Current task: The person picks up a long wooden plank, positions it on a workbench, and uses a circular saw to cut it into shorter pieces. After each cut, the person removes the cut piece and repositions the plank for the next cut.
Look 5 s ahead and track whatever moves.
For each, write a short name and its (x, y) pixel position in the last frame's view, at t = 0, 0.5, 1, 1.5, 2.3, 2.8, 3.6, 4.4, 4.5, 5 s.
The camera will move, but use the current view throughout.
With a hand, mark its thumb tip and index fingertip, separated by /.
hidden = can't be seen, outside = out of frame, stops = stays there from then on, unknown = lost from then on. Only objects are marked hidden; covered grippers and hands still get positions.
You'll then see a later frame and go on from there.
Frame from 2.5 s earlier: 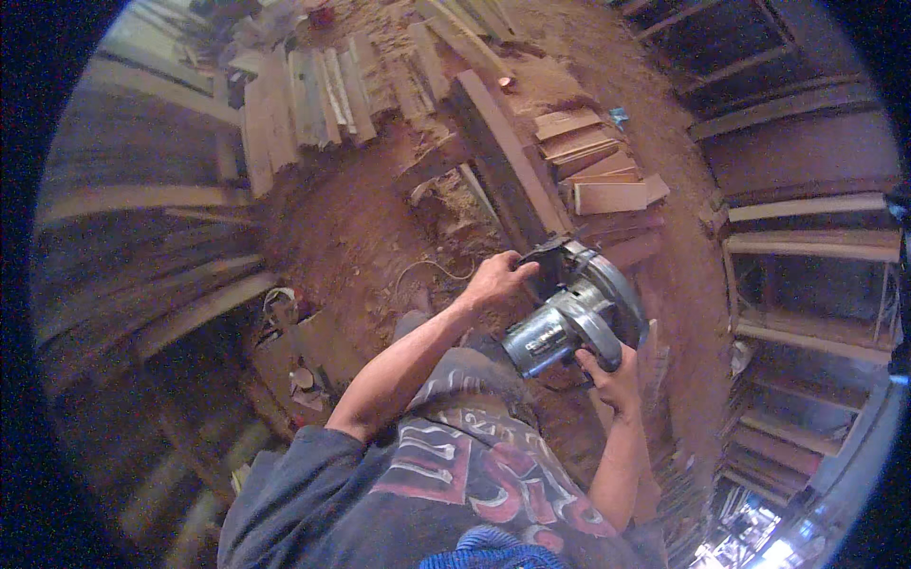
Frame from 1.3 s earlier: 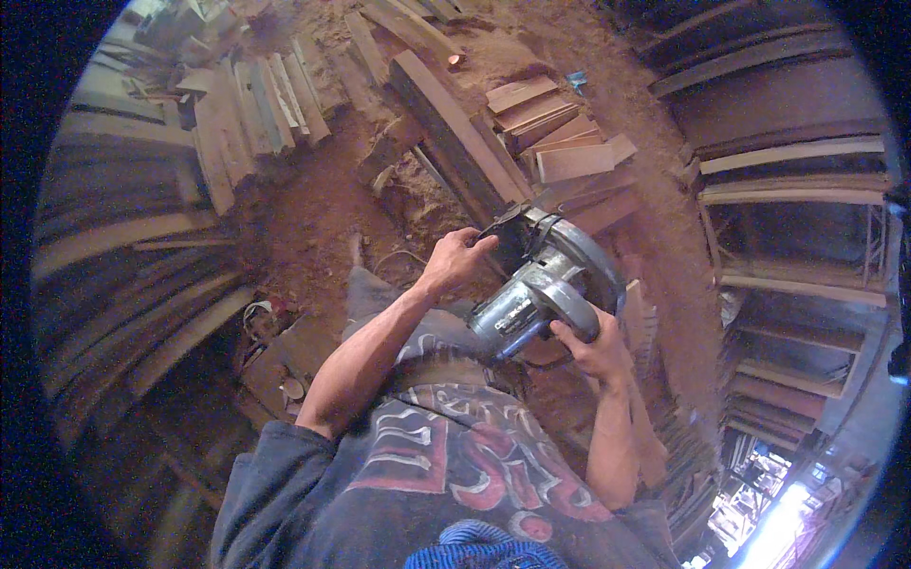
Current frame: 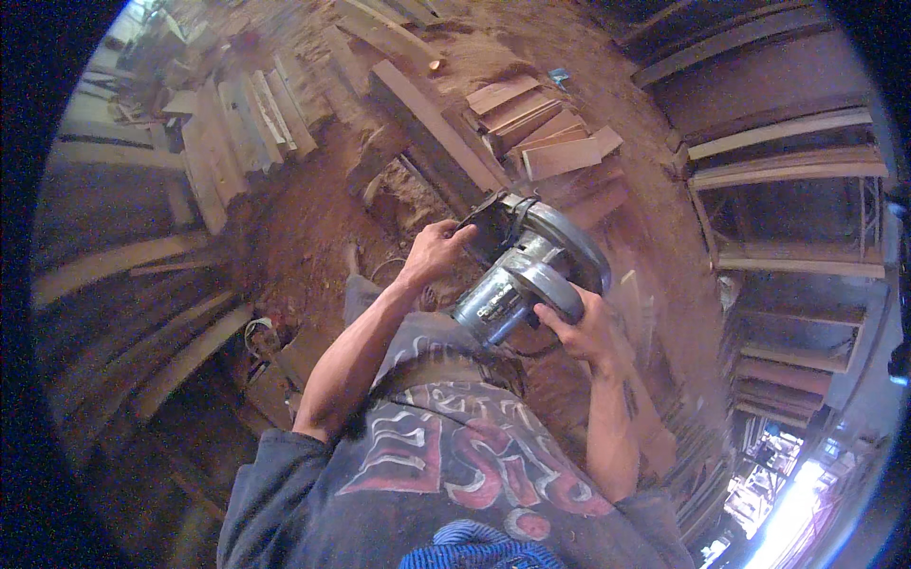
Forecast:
right hand: (537, 310)/(545, 299) (534, 309)/(543, 299) (534, 310)/(541, 298) (534, 307)/(541, 296) (532, 305)/(539, 297) (531, 306)/(537, 291) (531, 307)/(537, 290) (526, 304)/(535, 284) stops

